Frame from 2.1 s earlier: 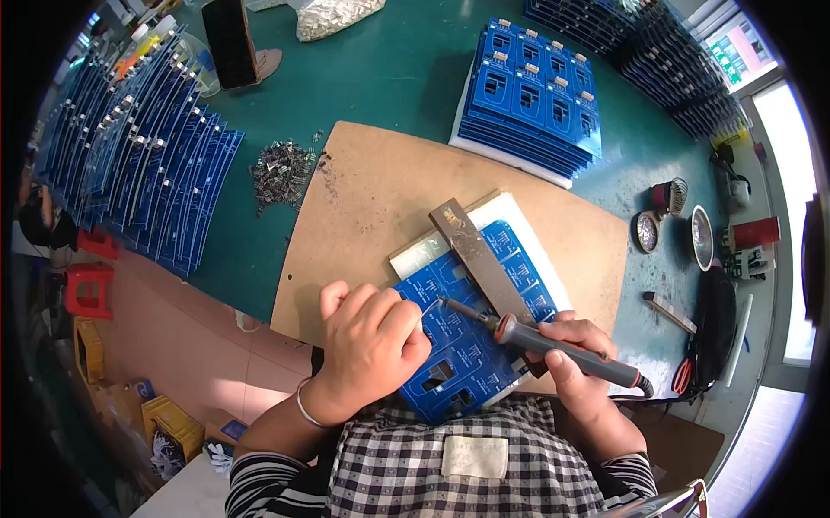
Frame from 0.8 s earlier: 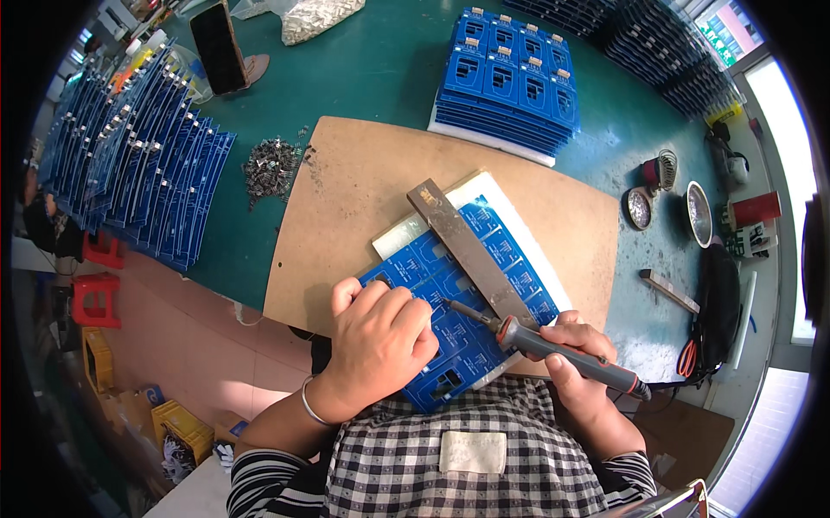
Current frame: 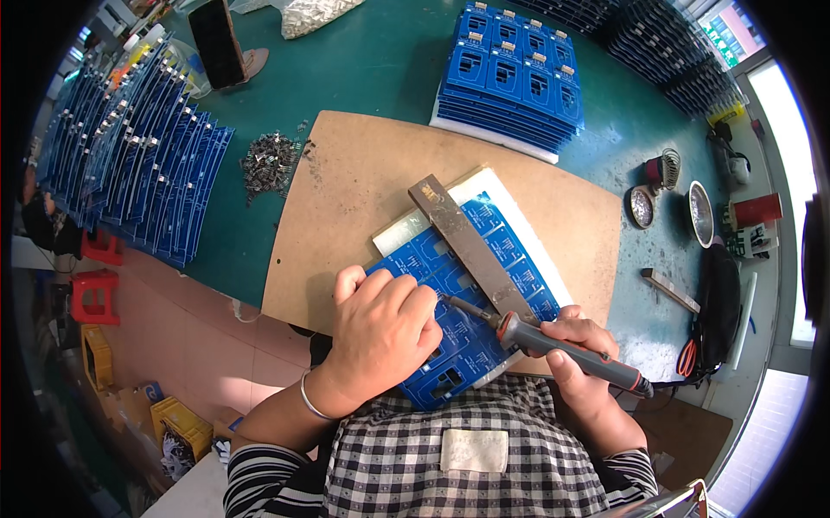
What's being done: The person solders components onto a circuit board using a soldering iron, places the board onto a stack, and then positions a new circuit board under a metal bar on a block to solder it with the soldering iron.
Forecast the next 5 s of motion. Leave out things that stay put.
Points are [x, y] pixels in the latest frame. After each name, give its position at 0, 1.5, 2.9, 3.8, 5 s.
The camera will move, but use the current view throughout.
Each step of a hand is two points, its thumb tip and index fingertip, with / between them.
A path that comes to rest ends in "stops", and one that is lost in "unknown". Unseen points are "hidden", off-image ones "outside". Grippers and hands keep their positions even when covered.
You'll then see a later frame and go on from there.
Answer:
gray and orange soldering iron: [545, 344] [545, 357] [529, 332] [562, 373] [557, 365]
thin silver solder wire: [440, 299] [440, 316] hidden [443, 348] [448, 336]
left hand: [420, 310]/[416, 319] [422, 329]/[424, 335] [455, 382]/[461, 373] [409, 357]/[415, 361] [415, 344]/[426, 344]
right hand: [541, 360]/[542, 329] [546, 373]/[545, 344] [503, 377]/[519, 359] [585, 384]/[569, 363] [582, 370]/[565, 356]

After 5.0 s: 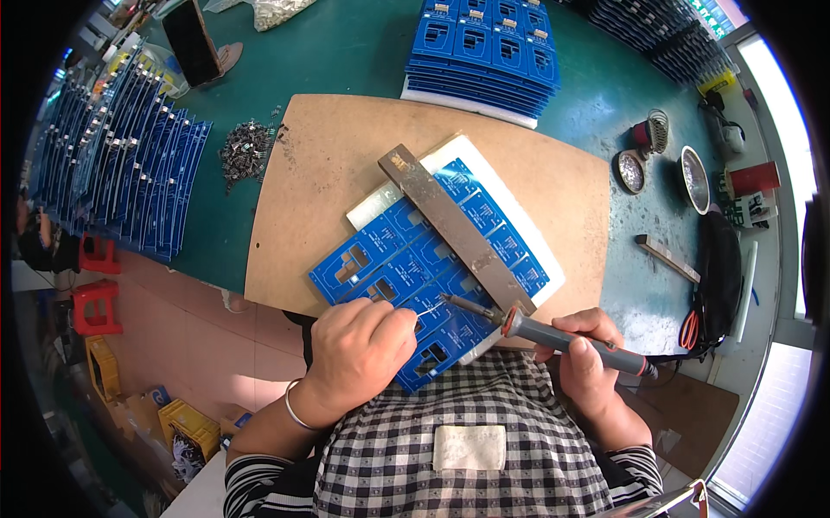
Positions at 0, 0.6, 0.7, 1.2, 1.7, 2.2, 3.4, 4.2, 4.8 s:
gray and orange soldering iron: [547, 337] [558, 345] [555, 342] [561, 346] [551, 352] [549, 347] [566, 365] [561, 359] [572, 367]
thin silver solder wire: [429, 311] [427, 313] [428, 308] [431, 320] [438, 320] [436, 314] [457, 338] [456, 325] [452, 339]
left hand: [397, 320]/[406, 320] [394, 324]/[404, 326] [393, 320]/[403, 321] [397, 329]/[407, 331] [405, 332]/[414, 332] [411, 324]/[415, 323] [428, 347]/[438, 350] [427, 334]/[434, 340] [429, 346]/[433, 343]
right hand: [574, 342]/[556, 328] [586, 351]/[566, 336] [580, 349]/[563, 333] [591, 354]/[571, 339] [579, 358]/[561, 344] [576, 353]/[558, 339] [593, 373]/[571, 353] [585, 363]/[568, 350] [599, 372]/[579, 359]

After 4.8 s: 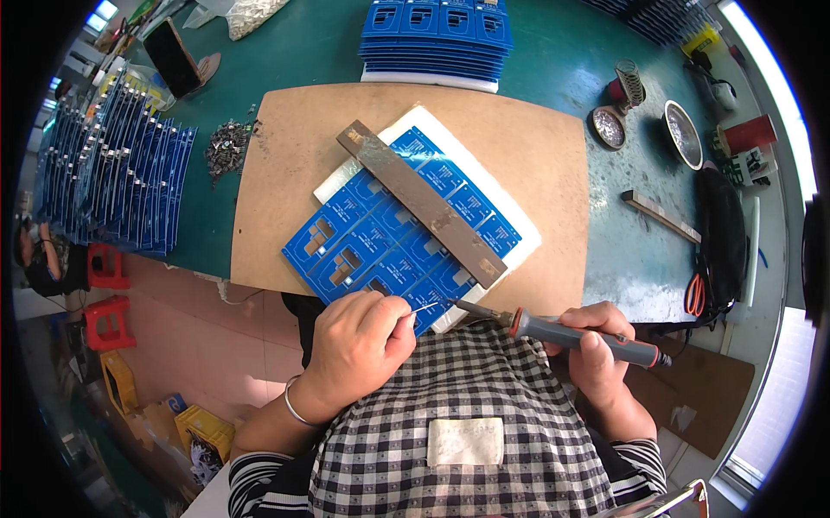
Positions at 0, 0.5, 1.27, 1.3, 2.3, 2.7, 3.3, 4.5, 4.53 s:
gray and orange soldering iron: [556, 333] [553, 340] [546, 339] [548, 338] [564, 112] [545, 168] [535, 161] [543, 172] [543, 172]
thin silver solder wire: [424, 307] [435, 315] [436, 306] [436, 304] [387, 147] [410, 160] [414, 156] [421, 167] [421, 167]
left hand: [403, 317]/[404, 311] [408, 325]/[412, 329] [407, 314]/[413, 311] [405, 312]/[412, 308] [369, 159]/[365, 151] [384, 172]/[386, 166] [385, 169]/[388, 165] [395, 182]/[396, 178] [395, 181]/[396, 178]
right hand: [585, 336]/[565, 324] [581, 344]/[561, 328] [573, 342]/[555, 328] [573, 342]/[555, 328] [591, 99]/[571, 105] [549, 168]/[541, 161] [540, 158]/[530, 155] [544, 168]/[540, 167] [545, 169]/[539, 167]

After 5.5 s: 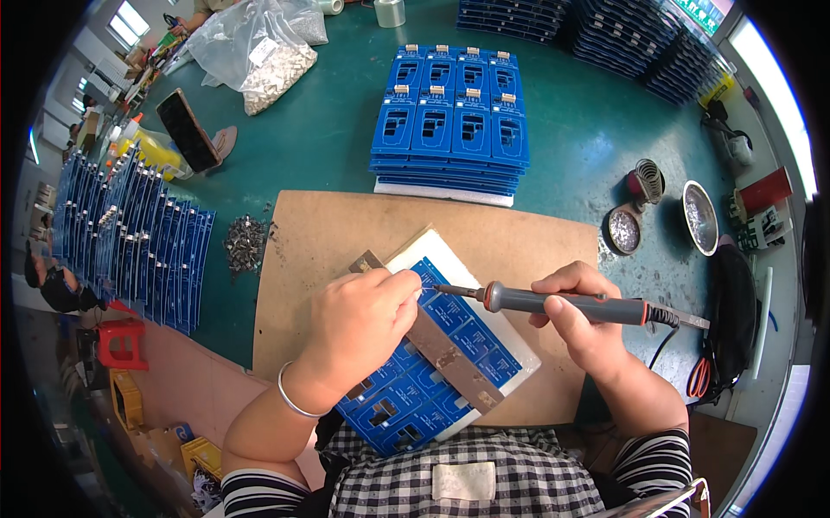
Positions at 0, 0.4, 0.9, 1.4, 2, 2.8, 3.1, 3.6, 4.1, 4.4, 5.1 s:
gray and orange soldering iron: [539, 303] [548, 302] [540, 304] [573, 331] [563, 338] [553, 328] [553, 327] [557, 332] [560, 335] [654, 313] [566, 351]
thin silver solder wire: [427, 287] [406, 290] [425, 289] [439, 314] [449, 312] [446, 303] hidden hidden hidden hidden [498, 403]
left hand: [405, 296]/[407, 291] [387, 300]/[380, 296] [404, 296]/[405, 294] [415, 324]/[417, 322] [418, 321]/[423, 322] [421, 310]/[423, 316] [431, 334]/[439, 329] [429, 340]/[438, 331] [430, 339]/[439, 329] [427, 337]/[439, 327] [488, 399]/[493, 396]
right hand: [541, 301]/[537, 293] [548, 301]/[543, 291] [542, 301]/[537, 294] [581, 334]/[576, 321] [570, 343]/[565, 326] [555, 331]/[554, 319] [555, 330]/[553, 318] [558, 332]/[556, 324] [563, 335]/[562, 330] [678, 326]/[667, 312] [529, 416]/[555, 387]

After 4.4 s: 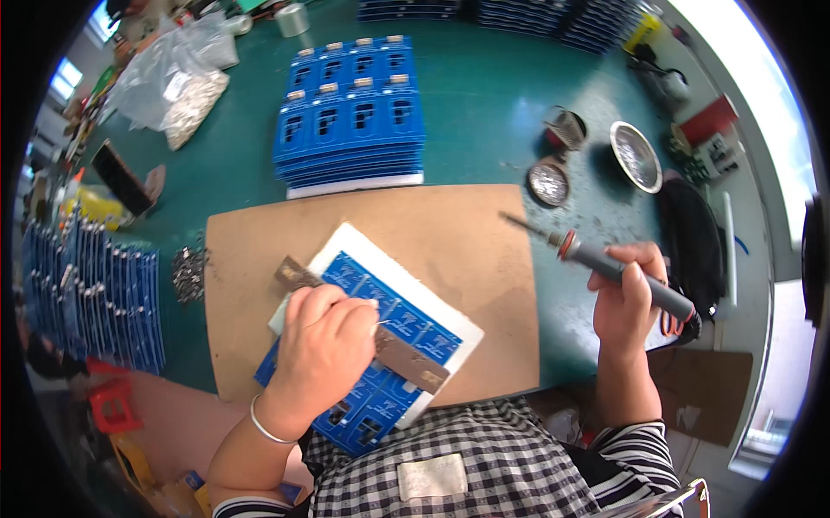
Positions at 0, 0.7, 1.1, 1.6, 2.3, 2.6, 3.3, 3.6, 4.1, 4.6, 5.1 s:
gray and orange soldering iron: [598, 260] [498, 318] [514, 286] [509, 321] [499, 314] [497, 313] [530, 331] [526, 333] [519, 330] [516, 325] [538, 339]
thin silver solder wire: hidden [443, 383] [376, 328] [380, 326] [379, 320] [378, 318] [403, 333] [407, 332] [403, 327] [400, 320] [415, 337]
left hand: [365, 330]/[372, 317] [433, 380]/[433, 377] [345, 352]/[345, 355] [352, 350]/[348, 348] [354, 343]/[350, 342] [354, 337]/[351, 336] [378, 351]/[374, 352] [382, 351]/[377, 351] [378, 345]/[376, 345] [376, 336]/[375, 336] [389, 351]/[386, 353]
right hand: [628, 268]/[613, 256] [477, 391]/[493, 357] [509, 342]/[507, 312] [516, 326]/[501, 308] [505, 316]/[489, 301] [502, 316]/[486, 302] [537, 337]/[520, 320] [533, 341]/[516, 324] [527, 338]/[512, 321] [522, 333]/[507, 316] [546, 347]/[528, 328]

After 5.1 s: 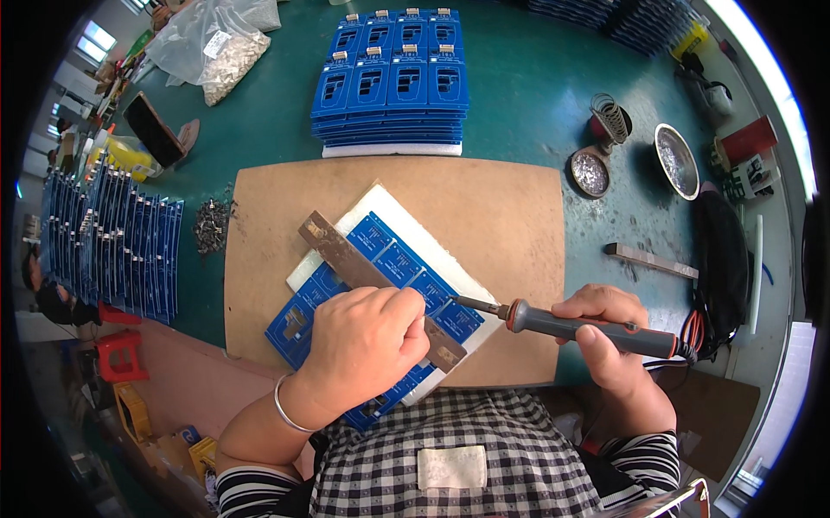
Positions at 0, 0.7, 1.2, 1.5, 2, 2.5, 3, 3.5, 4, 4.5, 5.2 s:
gray and orange soldering iron: [564, 326] [553, 330] [548, 326] [566, 334] [576, 347] [574, 349] [569, 342] [571, 345] [587, 354] [577, 356] [577, 357]
thin silver solder wire: [437, 310] [437, 310] [433, 301] [430, 306] [458, 325] [460, 324] [455, 314] [455, 316] [461, 333] [463, 329] [451, 319]
left hand: [407, 321]/[405, 322] [410, 316]/[409, 316] [408, 308]/[408, 308] [408, 317]/[406, 315] [429, 336]/[431, 335] [431, 335]/[438, 333] [429, 326]/[434, 327] [431, 320]/[433, 315] [435, 338]/[439, 339] [433, 337]/[440, 339] [430, 324]/[432, 322]
right hand: [572, 336]/[555, 314] [560, 341]/[545, 319] [555, 336]/[539, 313] [574, 344]/[556, 321] [583, 357]/[571, 336] [578, 359]/[565, 336] [573, 349]/[560, 329] [574, 354]/[562, 331] [594, 363]/[578, 341] [580, 363]/[567, 343] [580, 364]/[568, 344]

